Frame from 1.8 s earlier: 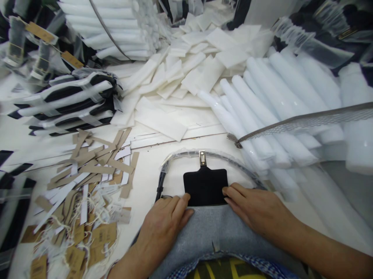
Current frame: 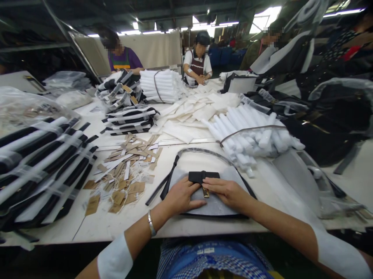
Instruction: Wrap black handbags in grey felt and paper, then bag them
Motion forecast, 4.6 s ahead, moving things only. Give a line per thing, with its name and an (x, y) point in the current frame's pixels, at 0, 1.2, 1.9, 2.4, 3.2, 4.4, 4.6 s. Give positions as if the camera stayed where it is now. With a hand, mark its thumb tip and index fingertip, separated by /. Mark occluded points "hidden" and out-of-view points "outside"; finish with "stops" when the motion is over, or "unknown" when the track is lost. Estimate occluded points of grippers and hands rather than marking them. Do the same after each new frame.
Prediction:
flat white foam pad: (178, 132) (178, 132) (178, 132) (178, 132) (184, 139) (202, 194) (203, 195)
left hand: (206, 205)/(206, 186) (201, 221)/(211, 209) (203, 216)/(211, 207) (205, 214)/(212, 204) (206, 213)/(211, 202) (212, 223)/(218, 206) (206, 213)/(215, 199)
right hand: (215, 191)/(202, 186) (204, 196)/(205, 197) (223, 224)/(213, 202) (212, 188)/(208, 185) (202, 156)/(194, 141) (230, 208)/(211, 202) (232, 210)/(213, 204)

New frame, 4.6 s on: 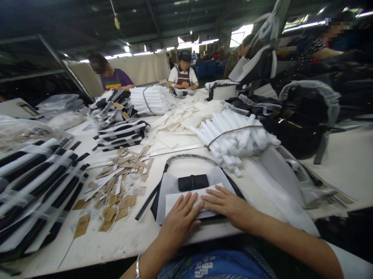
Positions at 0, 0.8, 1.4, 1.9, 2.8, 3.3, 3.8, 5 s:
black handbag with grey felt cover: (195, 196) (195, 196) (195, 197) (194, 196) (194, 197) (195, 197) (189, 194) (181, 190)
flat white foam pad: (194, 201) (195, 200) (198, 197) (194, 197) (196, 200) (196, 198) (188, 196) (179, 192)
white foam roll: hidden (253, 163) (215, 230) (203, 215) (192, 217) (191, 216) (186, 212) (181, 205)
translucent white paper strip: hidden hidden hidden hidden hidden hidden (266, 185) (276, 181)
left hand: (197, 218)/(203, 202) (192, 216)/(202, 202) (192, 210)/(204, 198) (192, 217)/(202, 200) (206, 212)/(216, 198) (204, 211)/(216, 200) (195, 207)/(208, 196) (190, 200)/(200, 189)
right hand: (220, 211)/(201, 208) (257, 179)/(243, 177) (271, 240)/(255, 226) (239, 216)/(231, 211) (236, 216)/(223, 208) (239, 212)/(238, 202) (232, 203)/(224, 198) (280, 190)/(272, 188)

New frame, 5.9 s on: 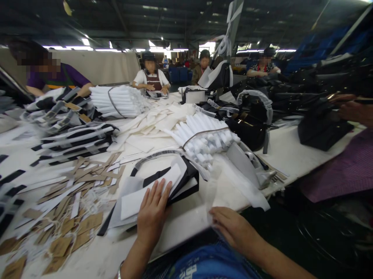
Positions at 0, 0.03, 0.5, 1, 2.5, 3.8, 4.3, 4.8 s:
black handbag with grey felt cover: (154, 194) (154, 194) (152, 189) (159, 187) (157, 206) (155, 199) stops
flat white foam pad: (151, 194) (151, 194) (146, 190) (154, 190) (157, 210) (154, 202) (155, 200) (155, 200)
white foam roll: (160, 204) (160, 204) (158, 202) (162, 203) (158, 229) (150, 220) stops
translucent white paper strip: (217, 194) (214, 202) (190, 221) (190, 218) (169, 174) (184, 193) (186, 198) (186, 198)
left hand: (164, 199)/(170, 183) (164, 199)/(170, 182) (162, 197)/(164, 181) (167, 198)/(172, 185) (172, 218)/(177, 206) (175, 210)/(183, 195) (176, 211)/(183, 197) (166, 210)/(180, 192)
right hand: (218, 220)/(210, 213) (216, 221)/(210, 212) (190, 239)/(181, 210) (191, 192)/(187, 185) (171, 174)/(170, 170) (194, 202)/(180, 202) (199, 209)/(189, 206) (200, 206)/(196, 206)

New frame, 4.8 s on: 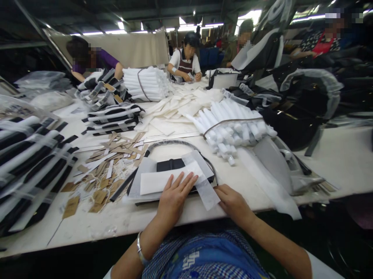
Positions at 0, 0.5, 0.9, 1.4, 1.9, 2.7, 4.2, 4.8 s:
translucent white paper strip: (202, 184) (208, 215) (197, 169) (196, 180) (199, 186) (200, 188) (207, 209) (205, 220)
left hand: (181, 190)/(196, 177) (183, 191)/(198, 179) (188, 190)/(198, 180) (189, 192)/(197, 180) (192, 193)/(200, 182) (187, 193)/(198, 182) (195, 192)/(201, 182) (194, 190)/(200, 181)
right hand: (215, 195)/(211, 194) (217, 226)/(218, 232) (211, 169)/(196, 169) (213, 187)/(199, 186) (188, 167)/(183, 162) (204, 196)/(195, 177) (214, 213)/(204, 210) (216, 241)/(205, 236)

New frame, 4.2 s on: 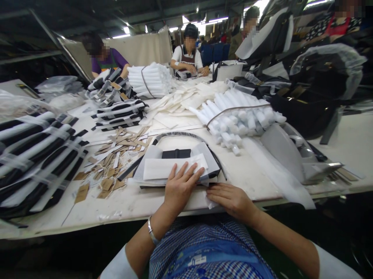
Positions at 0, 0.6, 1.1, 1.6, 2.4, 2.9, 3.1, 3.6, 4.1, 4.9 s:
translucent white paper strip: (209, 194) (206, 203) (203, 190) (203, 168) (201, 163) stops
small piece of clear tape: hidden hidden hidden hidden hidden hidden hidden (334, 144) (312, 157) (277, 179)
right hand: (217, 199)/(207, 197) (218, 225)/(207, 221) (211, 186)/(199, 187) (199, 160)/(199, 162) (210, 150)/(208, 150) (311, 141)/(312, 153) (307, 141)/(309, 152) (342, 135)/(335, 144) unknown

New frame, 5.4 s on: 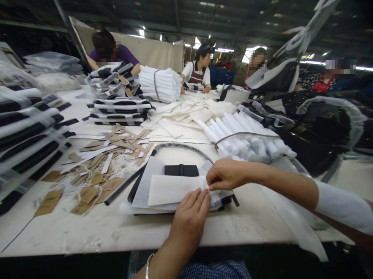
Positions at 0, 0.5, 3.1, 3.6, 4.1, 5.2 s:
black handbag with grey felt cover: (181, 188) (180, 187) hidden (188, 181) (180, 182) (182, 177)
flat white foam pad: (180, 191) (180, 191) hidden (183, 183) (182, 182) (181, 175)
white foam roll: (175, 207) (175, 205) hidden hidden (183, 196) (185, 190)
translucent white paper strip: (210, 192) (210, 191) (206, 183) (211, 193) (211, 185) (209, 170)
right hand: (212, 190)/(215, 190) (210, 190)/(207, 188) (197, 167)/(194, 165) (207, 213)/(200, 187) (213, 207)/(203, 187) (189, 215)/(185, 197)

